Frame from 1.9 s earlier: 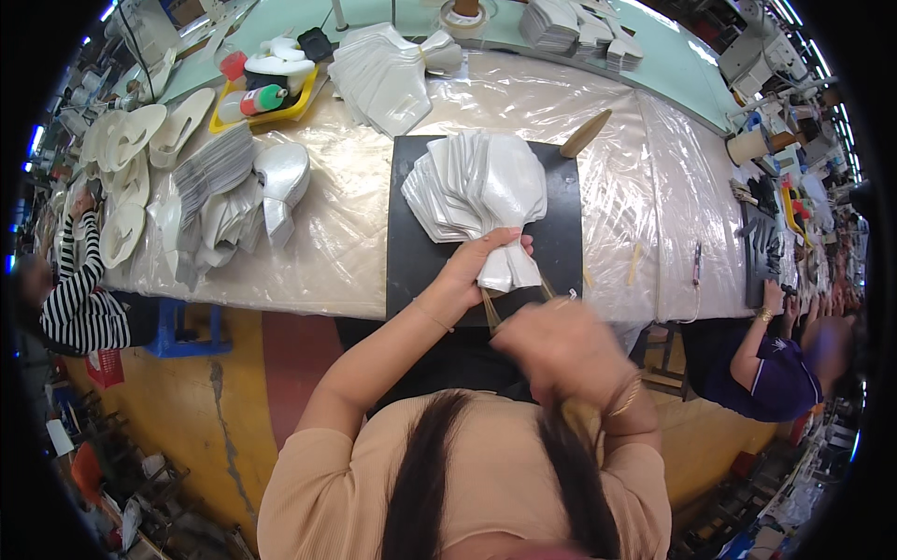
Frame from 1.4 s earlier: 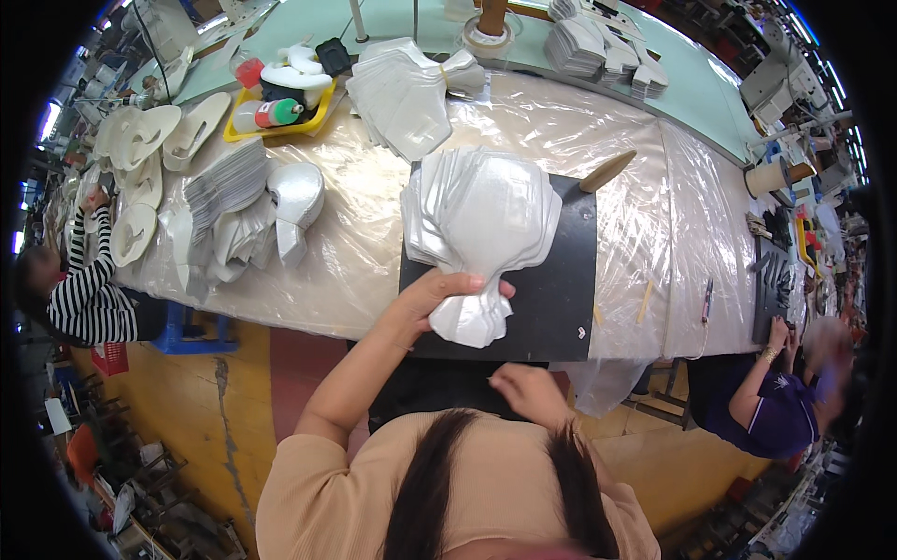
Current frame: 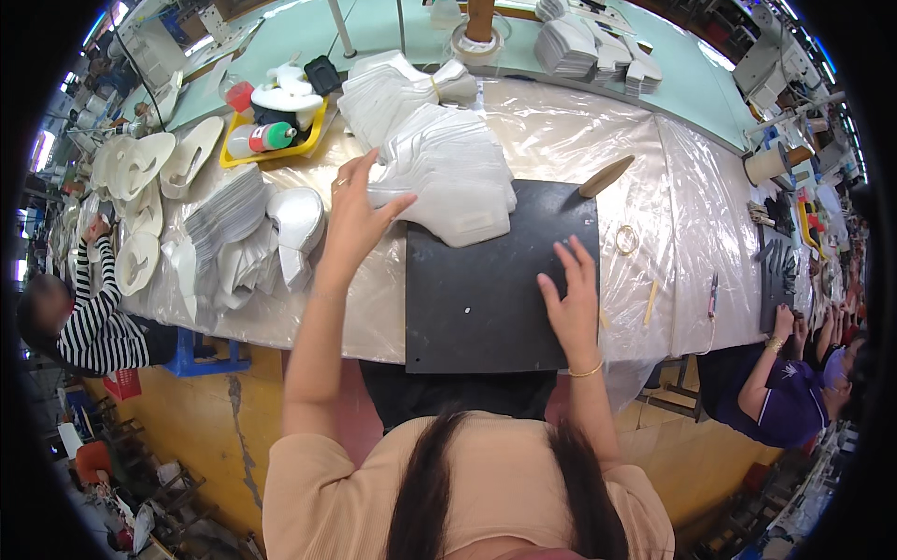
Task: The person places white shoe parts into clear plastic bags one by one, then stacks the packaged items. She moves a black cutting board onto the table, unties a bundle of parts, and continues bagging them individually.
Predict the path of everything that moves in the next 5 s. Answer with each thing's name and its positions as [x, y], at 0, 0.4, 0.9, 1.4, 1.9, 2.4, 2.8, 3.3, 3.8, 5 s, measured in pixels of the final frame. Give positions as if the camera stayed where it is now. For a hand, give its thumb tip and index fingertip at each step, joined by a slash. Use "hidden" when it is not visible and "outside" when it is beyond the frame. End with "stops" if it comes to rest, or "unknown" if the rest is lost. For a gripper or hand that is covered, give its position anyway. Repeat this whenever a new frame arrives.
large stack of white shoe parts: [446, 174] [446, 180] [445, 180] [442, 179] [449, 180] [445, 167] [445, 171] [433, 167] stops
left hand: [409, 204]/[370, 155] [376, 225]/[360, 216] [367, 226]/[366, 224] [411, 241]/[365, 189] [434, 249]/[399, 185] [445, 227]/[410, 156] [444, 238]/[423, 187] [429, 267]/[438, 231] [430, 269]/[438, 234] [433, 270]/[450, 223]
right hand: [545, 278]/[561, 247] [527, 285]/[534, 263] [525, 283]/[533, 262] [501, 256]/[511, 232] [472, 243]/[483, 229] [484, 213]/[501, 189] [477, 226]/[510, 158] [460, 168]/[462, 119] [466, 181]/[466, 134] [474, 168]/[467, 120]

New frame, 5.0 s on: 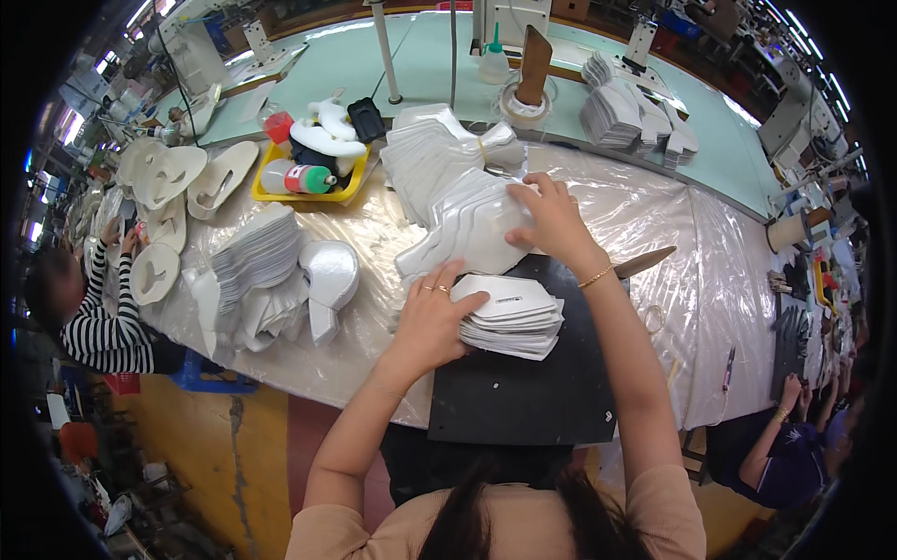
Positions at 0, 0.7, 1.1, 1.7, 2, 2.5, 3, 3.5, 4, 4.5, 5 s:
large stack of white shoe parts: [469, 227] [472, 226] [478, 223] [478, 223] [473, 218] [472, 222] [498, 245] [529, 302] stops
small stack of white shoe parts: [505, 316] [507, 314] [508, 319] [509, 328] [676, 338] [674, 330] [681, 334] stops
left hand: [464, 340]/[486, 296] [471, 334]/[480, 294] [490, 344]/[491, 299] [475, 298]/[460, 218] [445, 227]/[411, 206] [464, 229]/[432, 221] [486, 271]/[460, 221] [494, 305]/[474, 258] [444, 339]/[425, 333] [451, 364]/[446, 348] [435, 317]/[435, 304]
right hand: [513, 239]/[510, 187] [522, 269]/[525, 247] [540, 357]/[540, 300] [545, 366]/[551, 320] [656, 396]/[657, 348] [685, 355]/[683, 360] [700, 367]/[714, 357] [578, 378]/[585, 355] [506, 401]/[506, 386] [479, 387]/[478, 378] [555, 349]/[559, 357]

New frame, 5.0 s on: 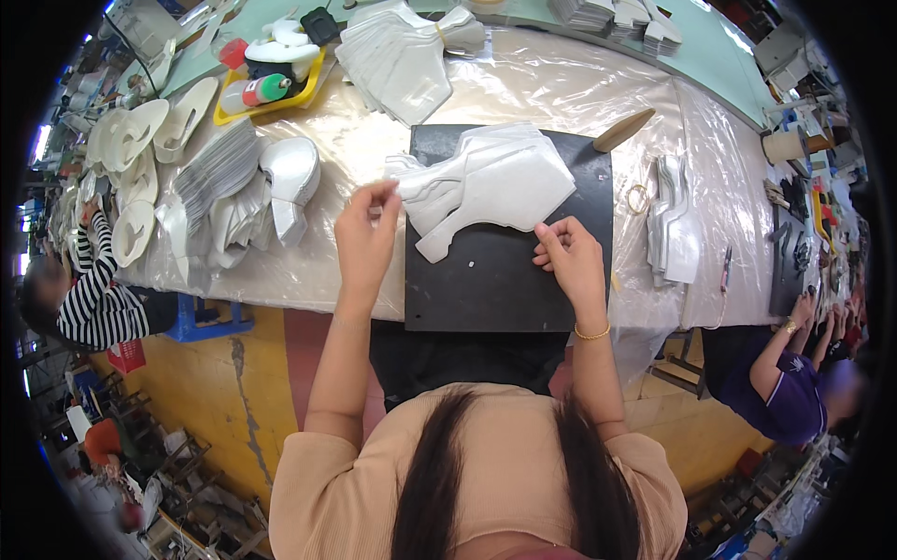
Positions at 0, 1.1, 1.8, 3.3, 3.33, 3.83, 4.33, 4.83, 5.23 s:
large stack of white shoe parts: [493, 178] [490, 194] [489, 145] [481, 169] stops
white shoe part: hidden hidden hidden [497, 228] [498, 232] [503, 259] [501, 264] [500, 256] [505, 257]
left hand: [400, 198]/[400, 185] [506, 192]/[463, 148] [434, 179]/[382, 129] [497, 266]/[496, 229] [498, 275]/[496, 238] [511, 294]/[505, 268] [499, 294]/[494, 288] [502, 269]/[495, 267] [505, 266]/[498, 262]
right hand: [535, 227]/[541, 237] [528, 223]/[521, 203] [504, 190]/[511, 110] [517, 244]/[514, 243] [519, 250]/[514, 251] [517, 277]/[514, 279] [516, 295]/[519, 289] [534, 275]/[540, 274] [524, 278]/[528, 265]

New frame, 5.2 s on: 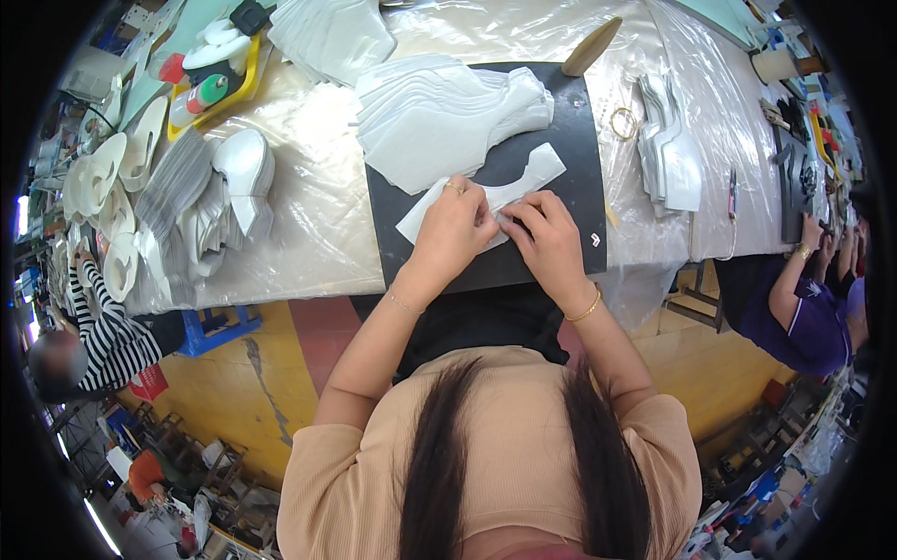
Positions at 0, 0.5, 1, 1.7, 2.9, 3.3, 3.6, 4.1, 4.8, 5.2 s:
white shoe part: [484, 206] [484, 206] [487, 207] [479, 209] [476, 235] [466, 222] [468, 220] [490, 219] [485, 250] [469, 243]
left hand: [486, 215]/[478, 212] [485, 215]/[477, 213] [489, 217]/[480, 217] [505, 237]/[492, 201] [466, 237]/[453, 199] [439, 257]/[406, 214] [431, 238]/[411, 210] [487, 251]/[493, 221] [481, 244]/[480, 230] [423, 233]/[427, 234]
right hand: [509, 225]/[511, 211] [509, 225]/[513, 217] [537, 221]/[548, 215] [560, 219]/[568, 219] [529, 202]/[521, 187] [461, 251]/[457, 240] [461, 251]/[460, 240] [495, 232]/[497, 233] [498, 255]/[505, 253] [576, 207]/[579, 207]

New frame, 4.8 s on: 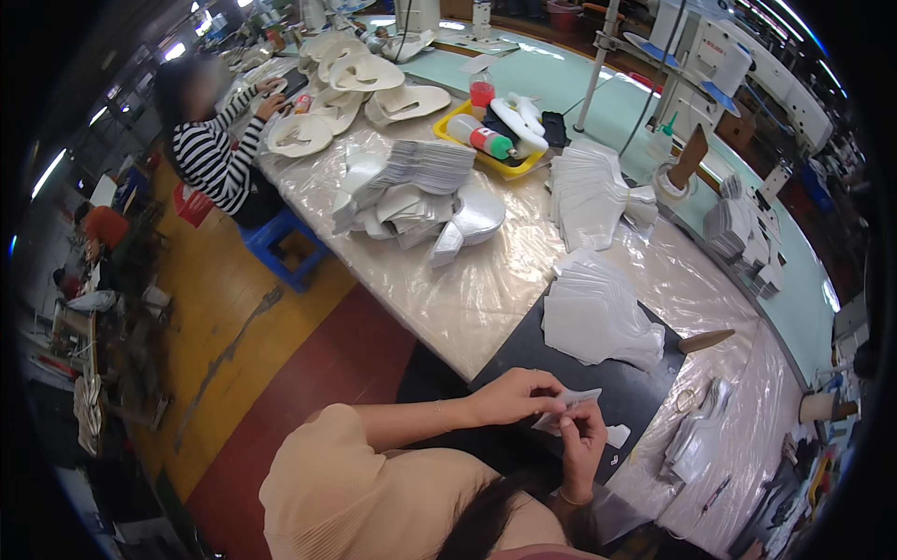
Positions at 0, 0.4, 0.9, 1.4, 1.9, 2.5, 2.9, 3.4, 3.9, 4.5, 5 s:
white shoe part: [572, 406] [556, 398] [543, 390] [555, 394] [566, 402] [566, 402] [566, 402] [566, 402] [566, 402] hidden hidden
white shoe part: hidden hidden hidden hidden [623, 362] [624, 370] [620, 369] [603, 396] [578, 391] [578, 394] [569, 390]
clear plastic film: hidden [588, 424] [706, 543] hidden hidden hidden hidden [609, 435] [636, 485] [671, 498] [652, 472]
left hand: [559, 405]/[562, 397] [523, 370]/[522, 372] [511, 362]/[504, 361] [550, 319]/[536, 289] [556, 368]/[566, 352] [558, 385]/[585, 367] [559, 386]/[569, 373] [546, 369]/[552, 362] [505, 341]/[508, 338] [519, 358]/[518, 337] [543, 303]/[534, 270]
right hand: [562, 419]/[565, 422] [622, 430]/[623, 431] [725, 543]/[715, 547] [610, 424]/[614, 422] [566, 377]/[574, 368] [572, 389]/[577, 391] [571, 395]/[573, 395] [614, 421]/[627, 426] [665, 488]/[663, 503] [685, 487]/[684, 484] [631, 430]/[632, 423]

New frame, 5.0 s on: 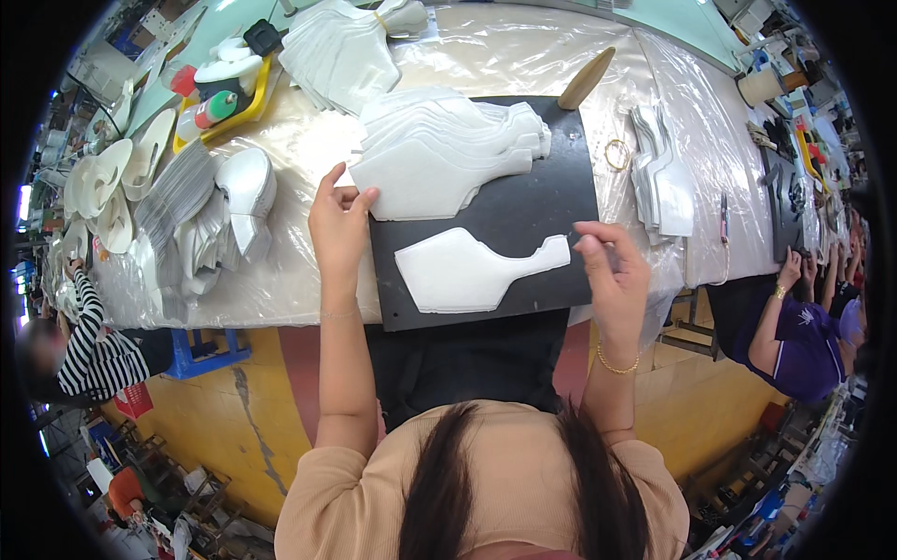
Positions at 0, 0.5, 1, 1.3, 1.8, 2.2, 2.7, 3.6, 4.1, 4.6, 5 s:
white shoe part: hidden [441, 181] [467, 195] [469, 209] [480, 264] [479, 288] [467, 275] [467, 294] stops
white shoe part: hidden hidden hidden hidden hidden hidden hidden [481, 182] [490, 195] [485, 245] [478, 284]
clear plastic film: [643, 263] [583, 257] [497, 250] [499, 253] [590, 275] [686, 285] [747, 290] [498, 241] [518, 243] [578, 263] [701, 281]
left hand: [378, 189]/[346, 167] [411, 225]/[401, 196] [439, 245]/[449, 214] [450, 262]/[445, 230] [406, 256]/[403, 240] [413, 275]/[413, 268] [406, 264]/[387, 252] [433, 226]/[428, 203] [463, 248]/[462, 217] [412, 239]/[411, 220] [412, 270]/[412, 259]
right hand: [580, 239]/[576, 230] [421, 224]/[424, 210] [456, 240]/[462, 234] [457, 256]/[460, 250] [659, 257]/[654, 259] [749, 287]/[744, 289] [773, 300]/[773, 293] [457, 230]/[460, 217] [478, 238]/[483, 233] [631, 238]/[624, 239] [755, 284]/[755, 281]

